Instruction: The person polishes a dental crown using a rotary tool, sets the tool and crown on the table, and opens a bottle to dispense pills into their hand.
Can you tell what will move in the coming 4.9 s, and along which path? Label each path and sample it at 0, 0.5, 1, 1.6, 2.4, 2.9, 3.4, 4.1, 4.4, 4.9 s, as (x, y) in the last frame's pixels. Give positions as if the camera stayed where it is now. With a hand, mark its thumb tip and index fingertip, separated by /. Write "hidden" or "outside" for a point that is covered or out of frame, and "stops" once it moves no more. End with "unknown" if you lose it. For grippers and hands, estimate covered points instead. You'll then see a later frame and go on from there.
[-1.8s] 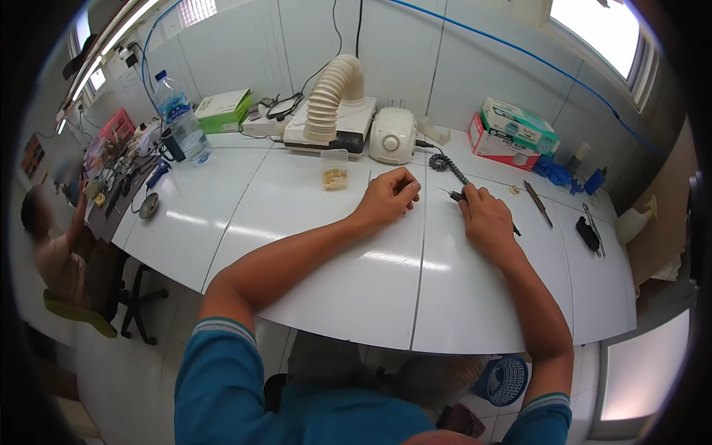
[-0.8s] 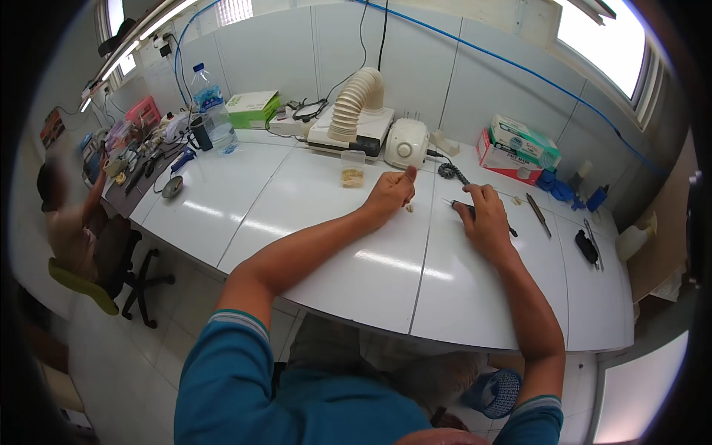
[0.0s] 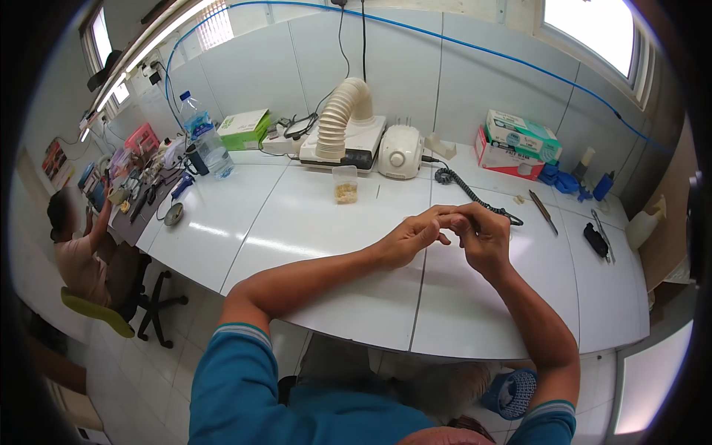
left hand: (434, 224)/(466, 222) (414, 202)/(463, 214) (420, 206)/(461, 219) (422, 205)/(460, 219) (445, 255)/(474, 277) (399, 437)/(419, 431) outside (337, 355)/(402, 386) (326, 326)/(393, 358) (365, 256)/(423, 286)
right hand: (455, 213)/(455, 217) (473, 200)/(448, 211) (459, 221)/(447, 217) (460, 222)/(447, 219) (469, 279)/(469, 271) (415, 435)/(415, 424) outside/(409, 442) (405, 396)/(394, 383) (394, 363)/(386, 352) (422, 290)/(410, 283)

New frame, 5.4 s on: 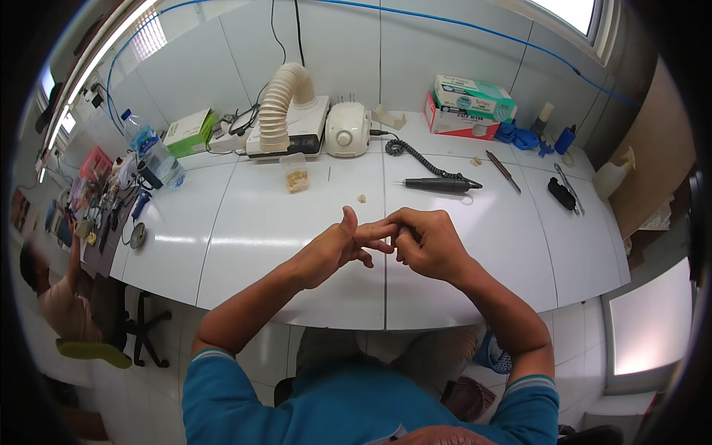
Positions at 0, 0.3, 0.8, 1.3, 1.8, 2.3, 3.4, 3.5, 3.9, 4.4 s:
black rotary tool handpiece: (439, 185) (439, 185) (439, 185) (430, 184) (425, 183) (427, 183) (407, 221) (407, 222) (403, 225) (400, 227)
small ivory dental crown: (362, 199) (362, 199) (362, 199) (362, 199) (362, 199) (362, 199) (367, 210) (370, 216) (375, 222) (377, 226)
left hand: (345, 204)/(397, 229) (348, 188)/(394, 215) (349, 175)/(347, 182) (342, 178)/(353, 179) (343, 176)/(348, 187) (356, 193)/(350, 188) (369, 212)/(371, 204) (372, 218)/(372, 208) (376, 227)/(376, 214) (378, 228)/(377, 218)
right hand: (401, 232)/(388, 227) (399, 220)/(389, 215) (434, 182)/(433, 177) (436, 178)/(431, 164) (429, 186)/(424, 175) (434, 186)/(430, 177) (400, 225)/(412, 220) (399, 226)/(413, 222) stops

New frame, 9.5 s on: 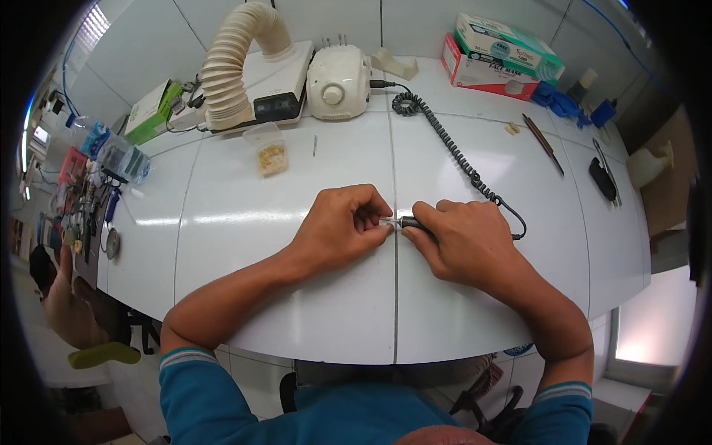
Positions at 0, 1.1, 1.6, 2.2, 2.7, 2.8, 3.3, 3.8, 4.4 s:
black rotary tool handpiece: (414, 224) (421, 224) (415, 222) (424, 220) (425, 222) (425, 223) (423, 224) (434, 186) (434, 180)
small ivory dental crown: (385, 221) (382, 219) (384, 221) (383, 218) (384, 211) (384, 211) (383, 215) (376, 193) hidden
left hand: (389, 229)/(384, 218) (388, 230)/(378, 214) (389, 227)/(379, 214) (387, 227)/(378, 211) (381, 222)/(382, 206) (381, 221)/(384, 205) (383, 225)/(382, 208) (379, 204)/(375, 188) (376, 203)/(370, 172)
right hand: (413, 234)/(429, 225) (418, 235)/(435, 226) (414, 233)/(431, 226) (419, 231)/(438, 225) (421, 233)/(437, 225) (420, 233)/(438, 226) (419, 234)/(437, 227) (438, 201)/(441, 188) (445, 198)/(435, 172)

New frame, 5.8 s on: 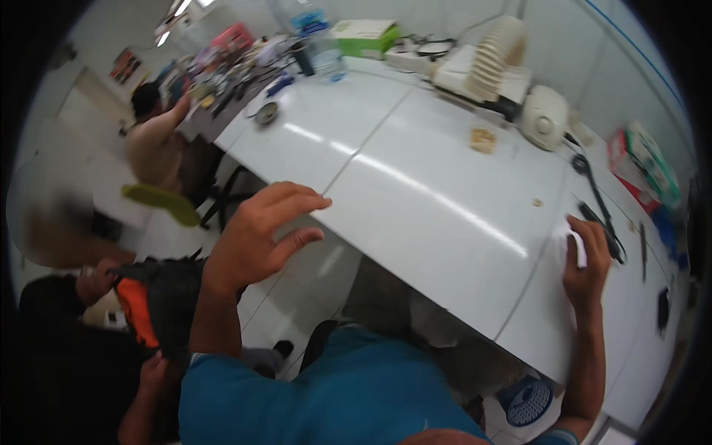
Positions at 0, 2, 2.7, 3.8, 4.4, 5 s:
white pill bottle: hidden hidden (97, 259) (337, 99) (320, 42) outside
teal bottle cap: hidden hidden (105, 256) (390, 87) (396, 41) outside

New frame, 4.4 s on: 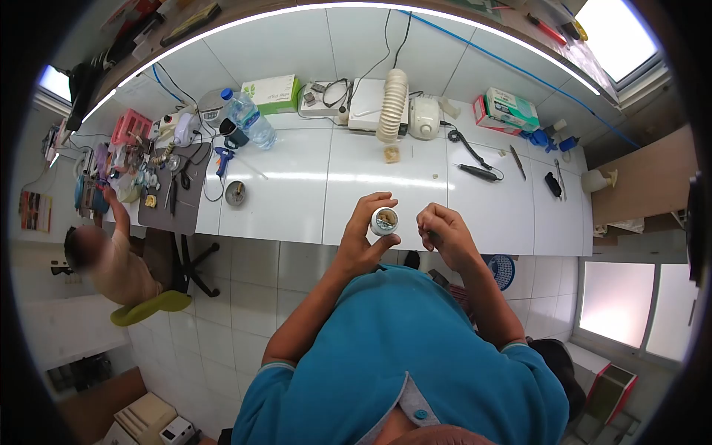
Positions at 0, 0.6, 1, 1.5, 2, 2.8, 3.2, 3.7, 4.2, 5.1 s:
white pill bottle: (384, 221) (396, 217) (378, 233) (380, 236) (401, 218) (388, 242) (392, 244) (398, 249) (421, 240) (475, 203)
teal bottle cap: (408, 224) (418, 225) (413, 227) (408, 229) (426, 227) (399, 235) (406, 239) (410, 245) (439, 239) (475, 201)
small tan pill: hidden hidden hidden hidden (365, 237) hidden hidden hidden hidden (429, 236)
left hand: (402, 234)/(393, 203) (331, 194)/(373, 176) (339, 195)/(372, 174) (344, 199)/(380, 181) (353, 203)/(382, 201) (378, 211)/(399, 234) (379, 215)/(399, 239) (385, 218)/(403, 244) (411, 215)/(426, 238) (424, 198)/(449, 219)
right hand: (424, 219)/(423, 222) (390, 234)/(393, 200) (389, 247)/(372, 218) (394, 250)/(372, 220) (393, 236)/(410, 201) (402, 250)/(385, 229) (404, 256)/(412, 231) (411, 262)/(411, 234) (434, 251)/(441, 227) (468, 206)/(480, 200)

